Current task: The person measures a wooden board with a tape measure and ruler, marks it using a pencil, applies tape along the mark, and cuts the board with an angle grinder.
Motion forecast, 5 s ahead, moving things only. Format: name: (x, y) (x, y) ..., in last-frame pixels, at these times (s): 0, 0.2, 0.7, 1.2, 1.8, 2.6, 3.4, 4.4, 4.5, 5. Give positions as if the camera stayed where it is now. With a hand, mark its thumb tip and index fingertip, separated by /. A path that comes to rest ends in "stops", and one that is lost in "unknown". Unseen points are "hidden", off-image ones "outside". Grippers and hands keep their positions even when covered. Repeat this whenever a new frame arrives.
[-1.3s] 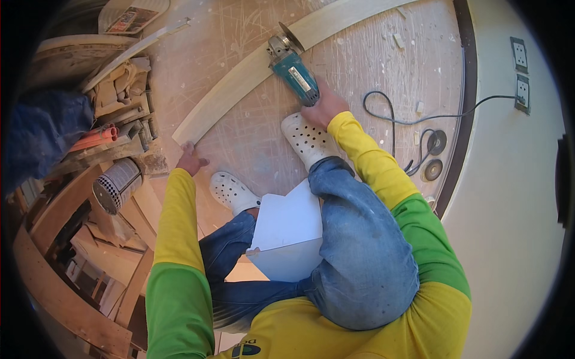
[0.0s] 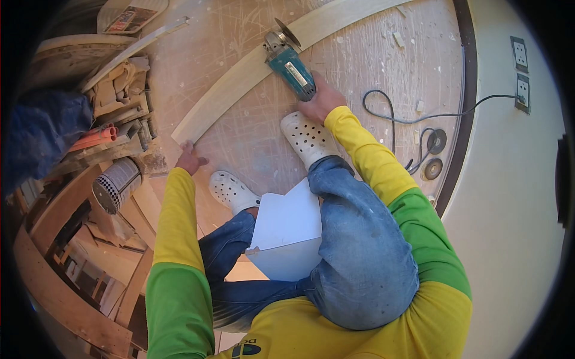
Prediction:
teal angle grinder: (289, 66) (287, 61) (294, 70) (293, 70) (293, 72) (297, 75) (356, 84) (344, 86) (344, 87) (338, 88)
short pale wooden board piece: hidden hidden hidden hidden (226, 93) hidden (239, 78) (230, 87) stops
right hand: (304, 103)/(313, 74) (301, 98)/(309, 72) (308, 106)/(318, 78) (308, 107)/(317, 78) (306, 109)/(317, 81) (309, 112)/(320, 83) (349, 126)/(369, 97) (342, 126)/(359, 99) stops

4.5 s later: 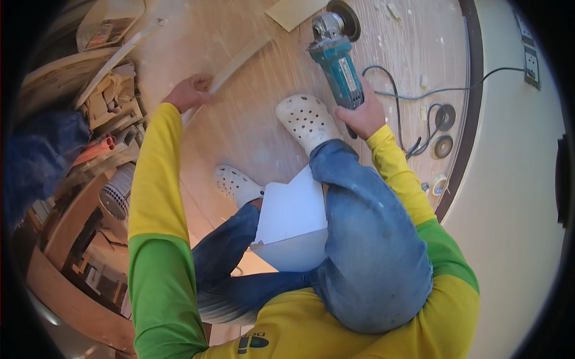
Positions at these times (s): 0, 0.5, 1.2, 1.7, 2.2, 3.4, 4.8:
teal angle grinder: (338, 66) (331, 68) (270, 65) (262, 58) (262, 59) (290, 75) (367, 61)
short pale wooden board piece: (218, 81) (221, 82) (225, 87) (225, 88) (225, 88) (208, 95) (222, 91)
left hand: (210, 98)/(210, 78) (215, 102)/(209, 79) (229, 104)/(210, 82) (231, 103)/(211, 83) (230, 103)/(210, 84) (247, 108)/(228, 86) (231, 108)/(209, 86)
right hand: (338, 108)/(354, 77) (337, 109)/(351, 77) (294, 103)/(297, 74) (287, 93)/(290, 64) (287, 92)/(289, 63) (307, 119)/(312, 83) (363, 95)/(387, 73)

